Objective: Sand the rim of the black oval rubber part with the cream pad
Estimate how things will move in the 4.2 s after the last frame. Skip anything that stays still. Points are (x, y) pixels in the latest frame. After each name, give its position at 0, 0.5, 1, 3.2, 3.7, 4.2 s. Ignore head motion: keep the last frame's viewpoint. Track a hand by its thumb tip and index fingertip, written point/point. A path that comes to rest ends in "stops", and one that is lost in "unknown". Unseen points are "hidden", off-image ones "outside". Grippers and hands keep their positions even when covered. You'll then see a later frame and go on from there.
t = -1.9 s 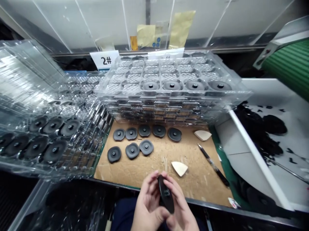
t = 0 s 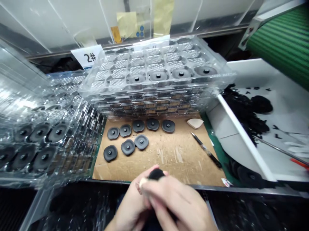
black oval rubber part: (156, 175) (158, 204) (152, 196) (149, 188) (146, 183) (143, 179)
cream sanding pad: (144, 184) (153, 183) hidden (165, 171) (145, 182) (158, 155)
left hand: (159, 200)/(158, 169) (152, 196)/(165, 186) (138, 197)/(164, 177) (134, 198)/(150, 167) unknown
right hand: (167, 199)/(161, 170) (169, 177)/(166, 162) (171, 161)/(168, 153) (170, 174)/(164, 167) (146, 202)/(146, 192) (168, 173)/(164, 162)

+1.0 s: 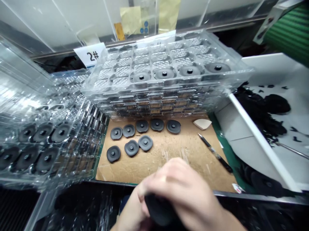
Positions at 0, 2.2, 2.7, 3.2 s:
black oval rubber part: (161, 209) (156, 197) (153, 191) (150, 186)
cream sanding pad: hidden (170, 174) (152, 190) (164, 158)
left hand: (146, 212)/(173, 185) (140, 209)/(157, 173) unknown
right hand: (178, 166)/(174, 156) (175, 178)/(169, 170) (153, 213)/(153, 202) (175, 178)/(170, 166)

